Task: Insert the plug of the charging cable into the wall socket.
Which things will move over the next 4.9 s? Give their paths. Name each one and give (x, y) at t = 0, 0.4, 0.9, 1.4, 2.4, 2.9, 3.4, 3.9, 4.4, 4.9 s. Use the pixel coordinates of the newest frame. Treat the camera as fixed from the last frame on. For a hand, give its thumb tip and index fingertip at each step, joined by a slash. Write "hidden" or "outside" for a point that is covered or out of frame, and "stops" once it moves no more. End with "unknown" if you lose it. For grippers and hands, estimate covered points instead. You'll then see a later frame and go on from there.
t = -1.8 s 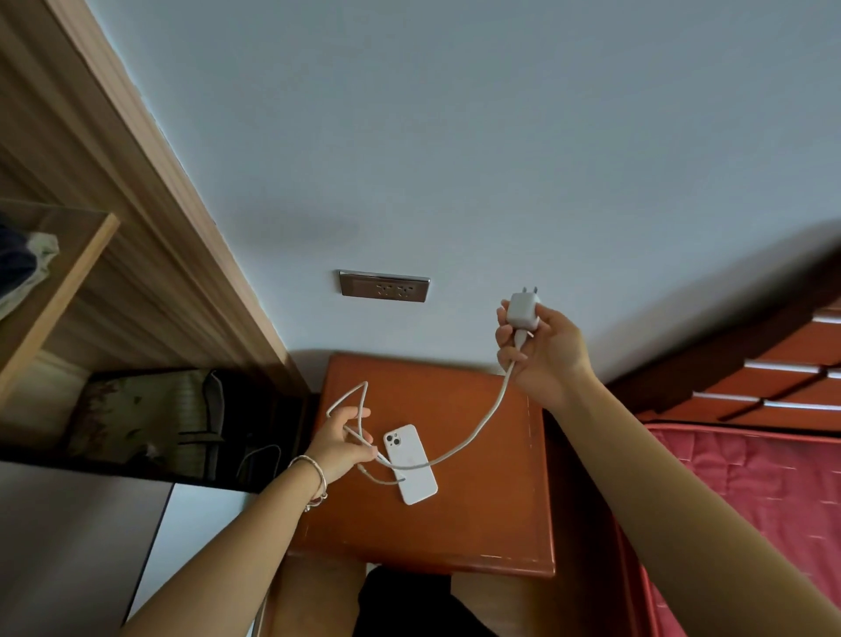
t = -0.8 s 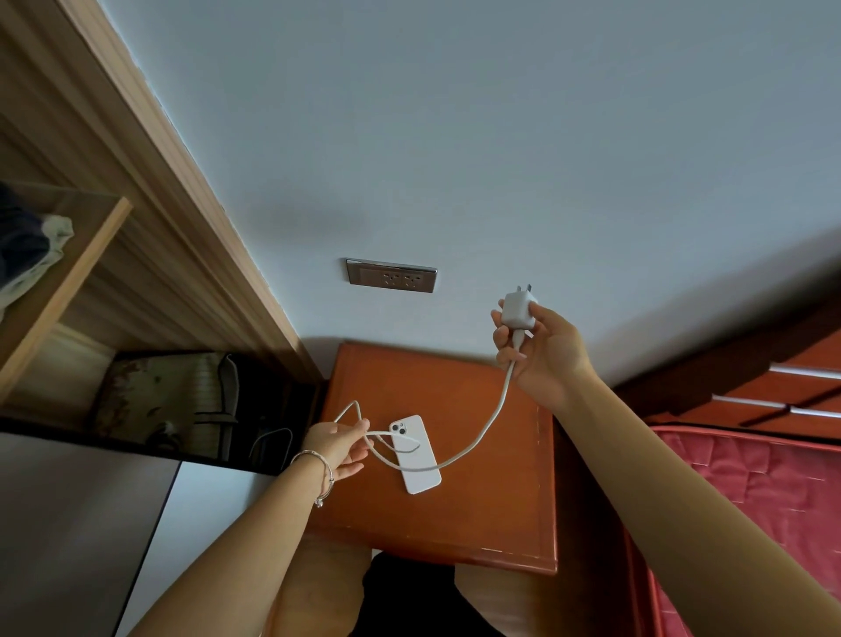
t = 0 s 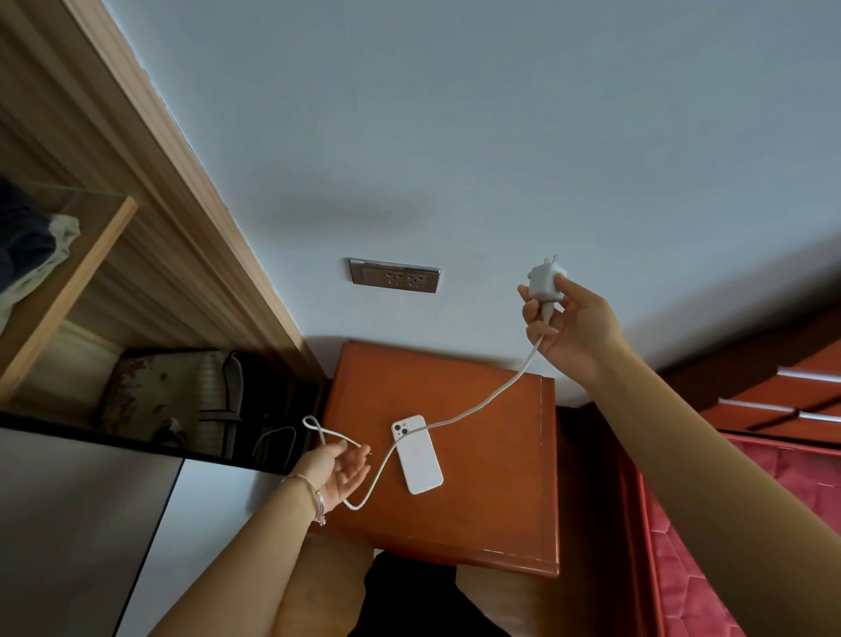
white charging cable with plug: (434, 426) (442, 405) (442, 401) (446, 378) (391, 373) (385, 371) (389, 357) stops
left hand: (348, 443)/(355, 448) (370, 449)/(376, 451) (418, 383)/(433, 370) (441, 388)/(450, 386) (385, 388)/(392, 384) (377, 386)/(384, 384) (382, 373)/(391, 370) (389, 372)/(398, 370) (385, 369)/(394, 367) (383, 366)/(392, 364)
right hand: (547, 280)/(529, 284) (532, 287)/(514, 291) (513, 280)/(492, 287) (478, 279)/(457, 287) (405, 296)/(399, 304) (405, 295)/(401, 302) (410, 286)/(405, 292) (409, 292)/(406, 296) (411, 294)/(408, 299) (410, 286)/(406, 290)

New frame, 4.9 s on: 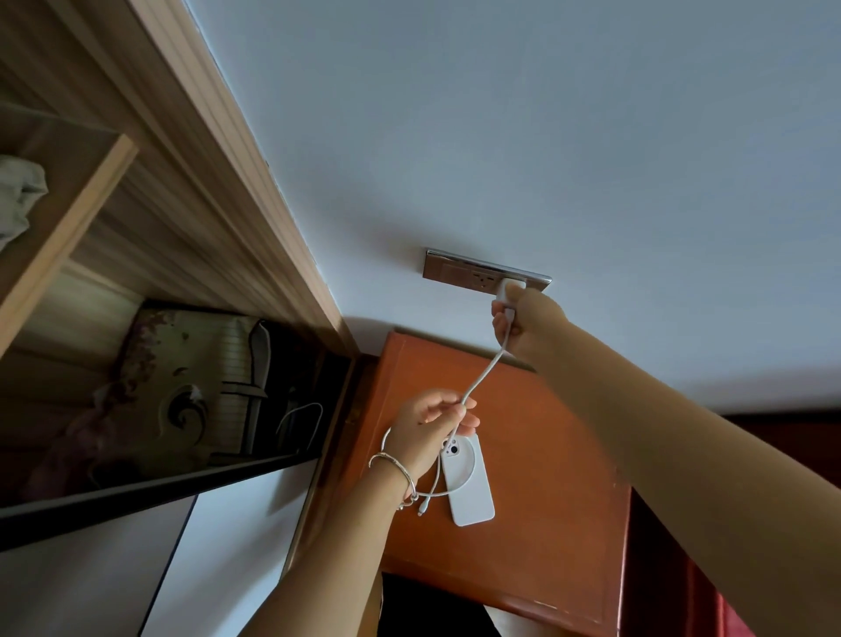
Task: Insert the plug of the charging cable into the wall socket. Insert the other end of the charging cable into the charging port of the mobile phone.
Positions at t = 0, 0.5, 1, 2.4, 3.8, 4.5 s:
white charging cable with plug: (469, 391) (466, 400) (464, 408) (426, 430) (512, 419) (506, 418)
left hand: (461, 408)/(473, 406) (458, 417)/(471, 411) (456, 425)/(468, 423) (406, 465)/(405, 457) (377, 464)/(371, 455) (434, 467)/(436, 460)
right hand: (501, 293)/(496, 299) (508, 291)/(492, 306) (509, 301)/(501, 311) (446, 496)/(430, 489) (514, 487)/(496, 473) (465, 449)/(442, 450)

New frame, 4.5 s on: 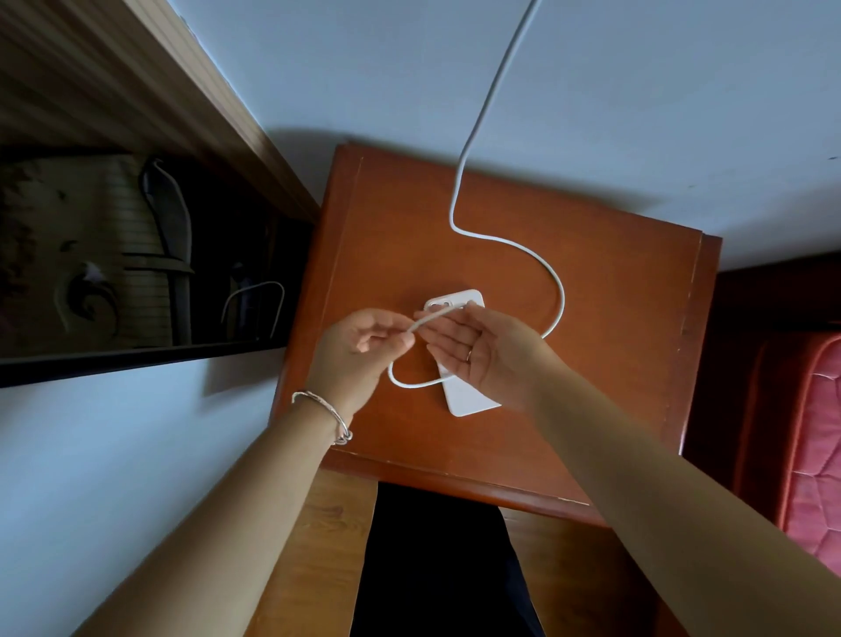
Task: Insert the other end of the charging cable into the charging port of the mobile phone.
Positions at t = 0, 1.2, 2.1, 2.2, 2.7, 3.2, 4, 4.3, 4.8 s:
white charging cable with plug: (530, 251) (522, 237) (507, 247) (505, 246) (488, 233) (483, 223) (479, 230) stops
smartphone in white case: (463, 352) (463, 352) (444, 353) (441, 348) (422, 312) (348, 275) (423, 286) (425, 286) (433, 290)
left hand: (412, 337)/(414, 326) (428, 353)/(425, 336) (457, 333)/(427, 334) (448, 332)/(431, 329) (399, 298)/(411, 285) (332, 274)/(336, 260) (393, 283)/(404, 271) (395, 281)/(405, 270) (402, 285)/(414, 273)
right hand: (462, 309)/(425, 312) (519, 313)/(503, 326) (501, 316)/(486, 334) (511, 318)/(489, 329) (508, 322)/(492, 329) (547, 328)/(539, 338) (490, 350)/(483, 362) (486, 348)/(478, 361) (482, 353)/(477, 366)

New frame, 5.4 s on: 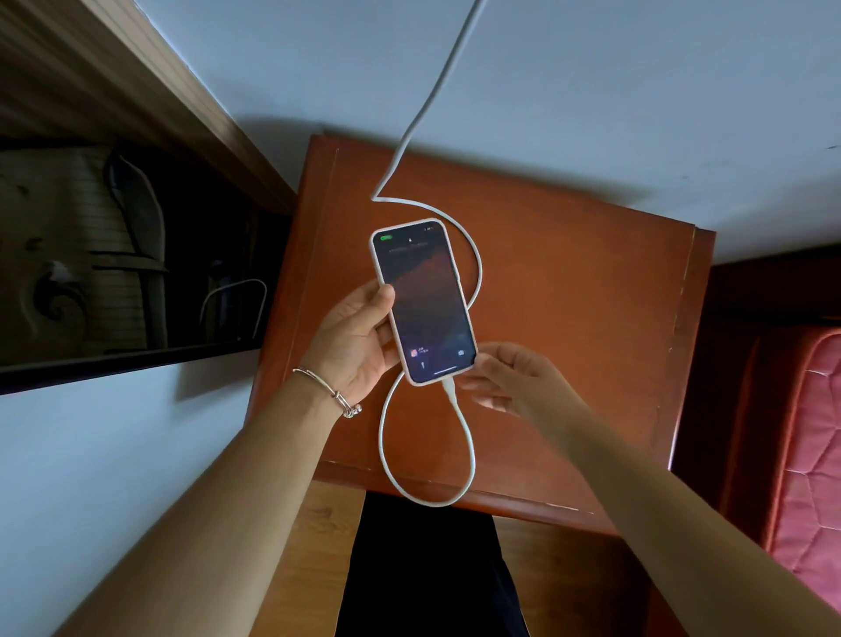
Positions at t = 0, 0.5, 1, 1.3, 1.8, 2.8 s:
smartphone in white case: (423, 301) (440, 330) (446, 349) (451, 352) (454, 350) (456, 324)
left hand: (394, 291)/(407, 275) (410, 321)/(423, 298) (410, 350)/(428, 321) (416, 351)/(427, 323) (415, 340)/(421, 323) (416, 322)/(421, 298)
right hand: (476, 356)/(459, 357) (476, 337)/(464, 336) (480, 358)/(473, 357) (484, 358)/(477, 357) (487, 353)/(481, 343) (486, 326)/(480, 306)

